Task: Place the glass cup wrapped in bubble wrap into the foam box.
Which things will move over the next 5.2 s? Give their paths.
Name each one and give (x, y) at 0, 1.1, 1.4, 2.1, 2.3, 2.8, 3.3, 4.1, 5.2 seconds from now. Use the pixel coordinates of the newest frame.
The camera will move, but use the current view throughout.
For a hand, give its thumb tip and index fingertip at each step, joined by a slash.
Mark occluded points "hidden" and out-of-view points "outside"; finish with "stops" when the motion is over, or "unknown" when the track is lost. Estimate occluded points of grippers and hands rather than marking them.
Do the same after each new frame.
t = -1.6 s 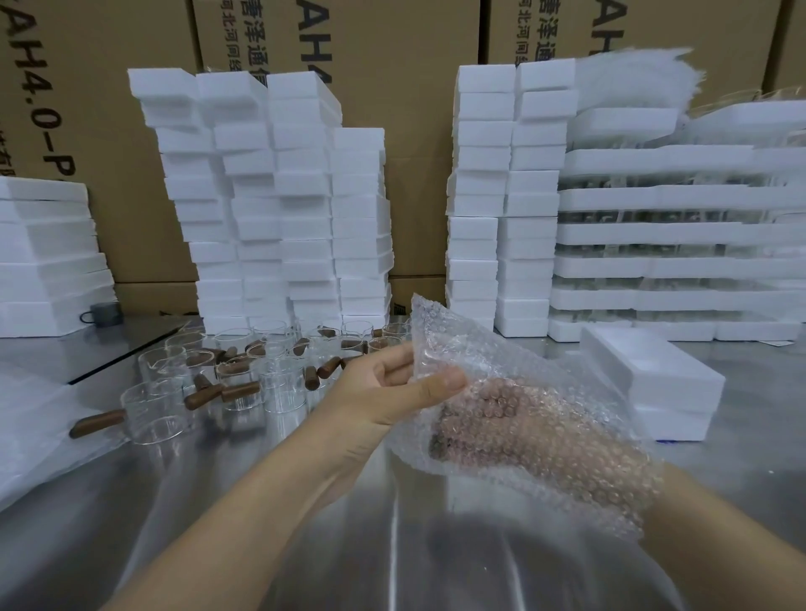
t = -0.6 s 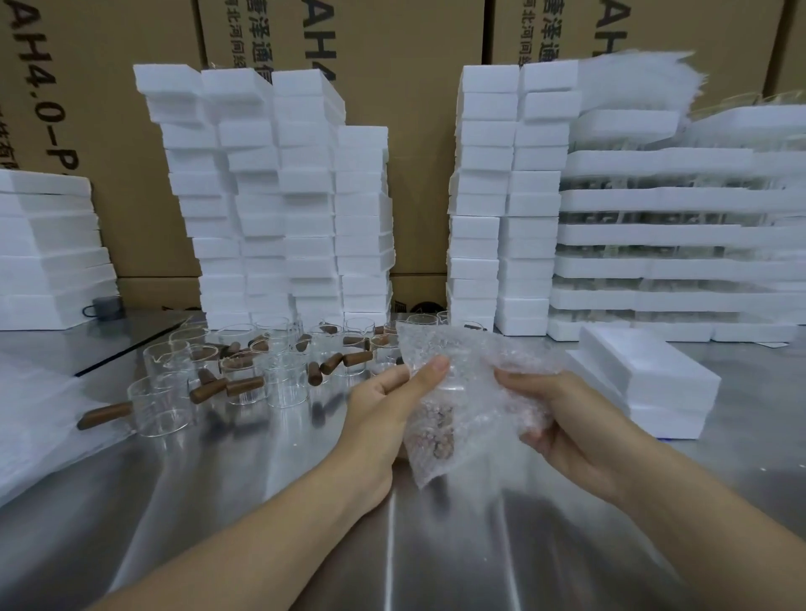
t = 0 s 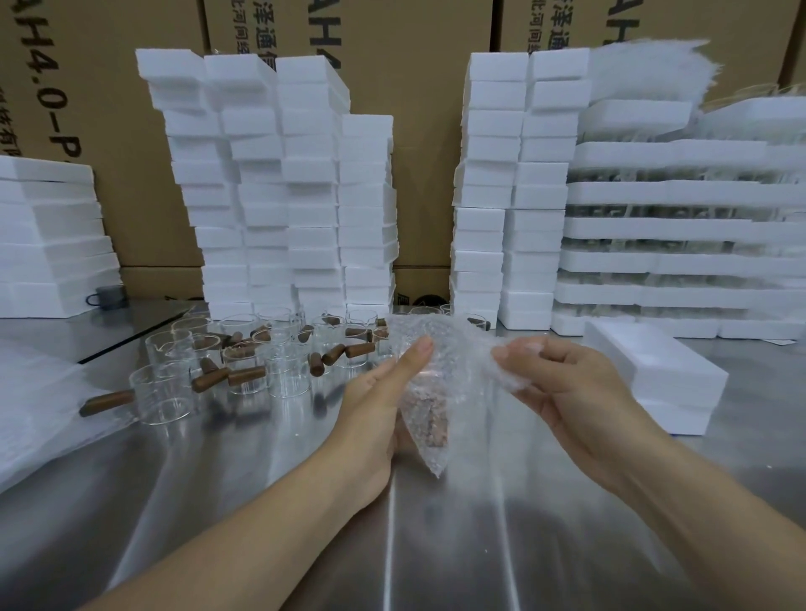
bubble-wrapped glass cup with wooden handle: (443, 384) (442, 396) (449, 396) (444, 390) (449, 409) (445, 398) (433, 385) (432, 380) (434, 386)
white foam box base: (657, 360) (657, 360) (657, 360) (657, 360) (657, 360) (657, 360) (657, 360) (657, 360) (454, 449)
left hand: (435, 347)/(447, 361) (437, 345)/(466, 370) (442, 352)/(470, 374) (444, 352)/(467, 370) (454, 367)/(471, 384) (451, 353)/(454, 349) (445, 349)/(438, 336) (446, 357)/(432, 355) (469, 402)/(438, 354)
right hand: (495, 355)/(498, 361) (451, 414)/(465, 381) (472, 400)/(490, 355) (483, 371)/(478, 376) (483, 414)/(465, 432) (460, 377)/(461, 380) (454, 395)/(464, 382) (543, 365)/(540, 353) (498, 443)/(508, 452)

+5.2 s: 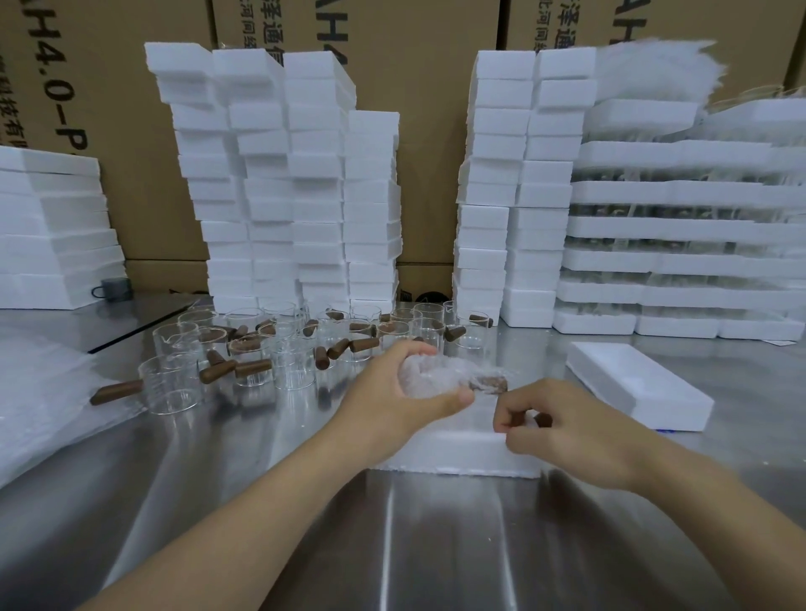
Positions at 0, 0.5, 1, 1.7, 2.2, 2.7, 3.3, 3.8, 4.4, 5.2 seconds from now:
bubble-wrapped glass cup with wooden handle: (443, 378) (435, 396) (443, 402) (441, 401) (441, 401) (441, 401) hidden hidden hidden hidden
white foam box base: (460, 441) (459, 439) (464, 440) (464, 440) (464, 440) (464, 440) (464, 440) (461, 449) (462, 443) (448, 358)
white foam box lid: (639, 384) (639, 384) (639, 384) (621, 380) (517, 331) (472, 366) (469, 393) (465, 394) (466, 390) (452, 319)
left hand: (474, 395)/(443, 349) (453, 410)/(438, 365) (417, 370)/(430, 346) (385, 341)/(411, 338) (427, 314)/(425, 307) (400, 345)/(408, 344) (409, 377)/(409, 375) (407, 357)/(401, 375) (411, 360)/(398, 392) (388, 310)/(393, 325)
right hand: (501, 436)/(511, 445) (512, 433)/(517, 443) (491, 405)/(502, 404) (636, 405)/(646, 403) (585, 296)/(546, 312) (537, 340)/(524, 356) (529, 368)/(530, 386) (514, 357)/(514, 404) (520, 355)/(522, 415) (538, 322)/(533, 272)

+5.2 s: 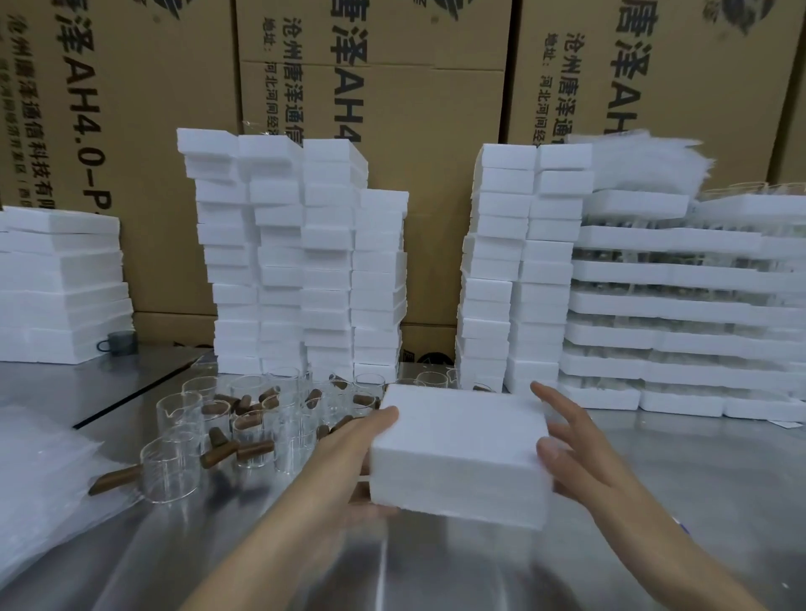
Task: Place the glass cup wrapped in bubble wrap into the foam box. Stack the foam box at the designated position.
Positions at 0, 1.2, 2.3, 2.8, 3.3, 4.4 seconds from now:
white foam box base: (458, 499) (424, 454) (431, 332) hidden hidden hidden
white foam box lid: (461, 445) (432, 436) (442, 317) hidden hidden hidden
left hand: (396, 409)/(399, 420) (391, 409)/(377, 413) (467, 467)/(475, 487) unknown
right hand: (547, 448)/(540, 383) (477, 538)/(494, 424) (436, 340)/(473, 309) unknown

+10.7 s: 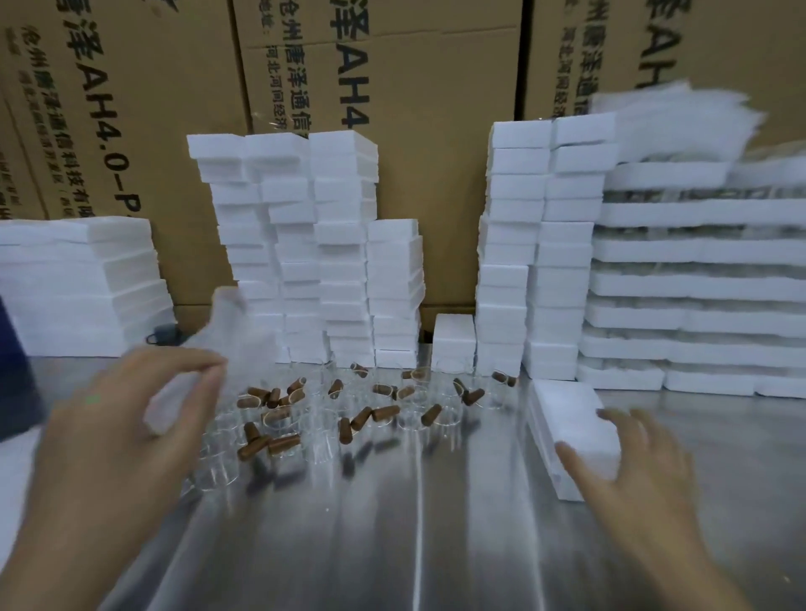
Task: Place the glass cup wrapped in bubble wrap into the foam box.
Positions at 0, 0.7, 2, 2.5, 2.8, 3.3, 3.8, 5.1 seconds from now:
pair of white foam box halves: (573, 431) (585, 439) (609, 451) (609, 451) (609, 451) (609, 451) (609, 451) (600, 450)
clear bubble wrap bag: (217, 359) (470, 512) (461, 508) (455, 529) (455, 533) (451, 539) (467, 551) (450, 592)
left hand: (195, 373)/(202, 361) (478, 548)/(478, 509) (408, 463)/(395, 421) (407, 477)/(400, 429) (411, 506)/(390, 449) (388, 549)/(388, 466) (444, 522)/(446, 469) (370, 454)/(359, 429)
right hand: (561, 447)/(594, 420) (574, 481)/(612, 449) (514, 483)/(535, 465) (502, 524)/(515, 483) (511, 508)/(521, 486) (502, 530)/(514, 496) (488, 546)/(487, 488) (576, 474)/(612, 448)

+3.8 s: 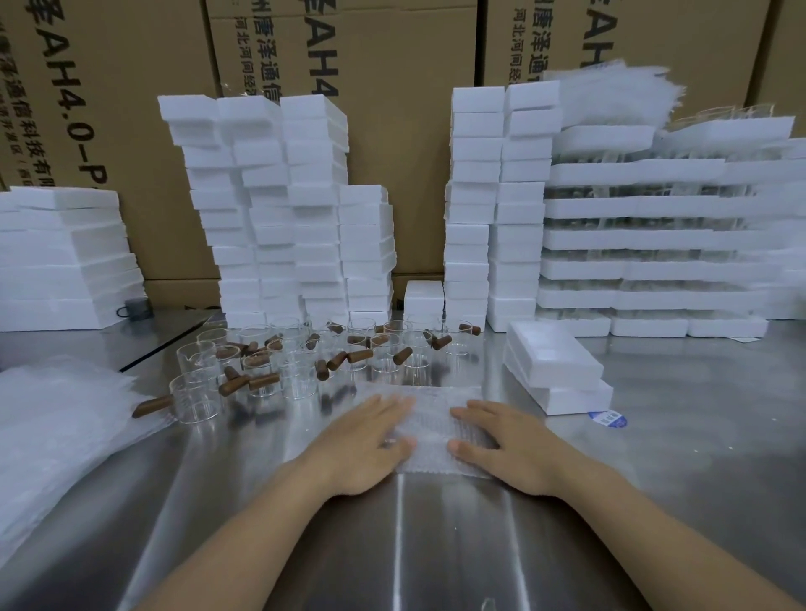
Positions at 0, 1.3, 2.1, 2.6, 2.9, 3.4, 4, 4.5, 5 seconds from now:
pair of white foam box halves: (557, 367) (546, 358) (547, 358) (546, 358) (547, 358) (545, 359) (542, 359) (549, 362) (549, 362)
clear bubble wrap bag: (431, 431) (413, 431) stops
glass cup with wooden handle: (297, 377) (297, 377) (299, 380) (304, 359) (323, 311) (414, 320) (395, 313) (404, 318) (407, 333)
left hand: (413, 427)/(415, 389) (346, 382)/(335, 364) (271, 373)/(274, 383) (286, 371)/(292, 385) (332, 334)/(345, 350) (404, 363)/(409, 358) (390, 354)/(395, 348) (403, 361)/(401, 355) (404, 364)/(388, 365)
right hand: (451, 441)/(452, 404) (527, 383)/(558, 363) (530, 385)/(557, 363) (531, 385)/(558, 363) (531, 385)/(556, 364) (531, 385)/(557, 363) (531, 385)/(558, 363) (527, 382)/(556, 348) (451, 395)/(454, 344)

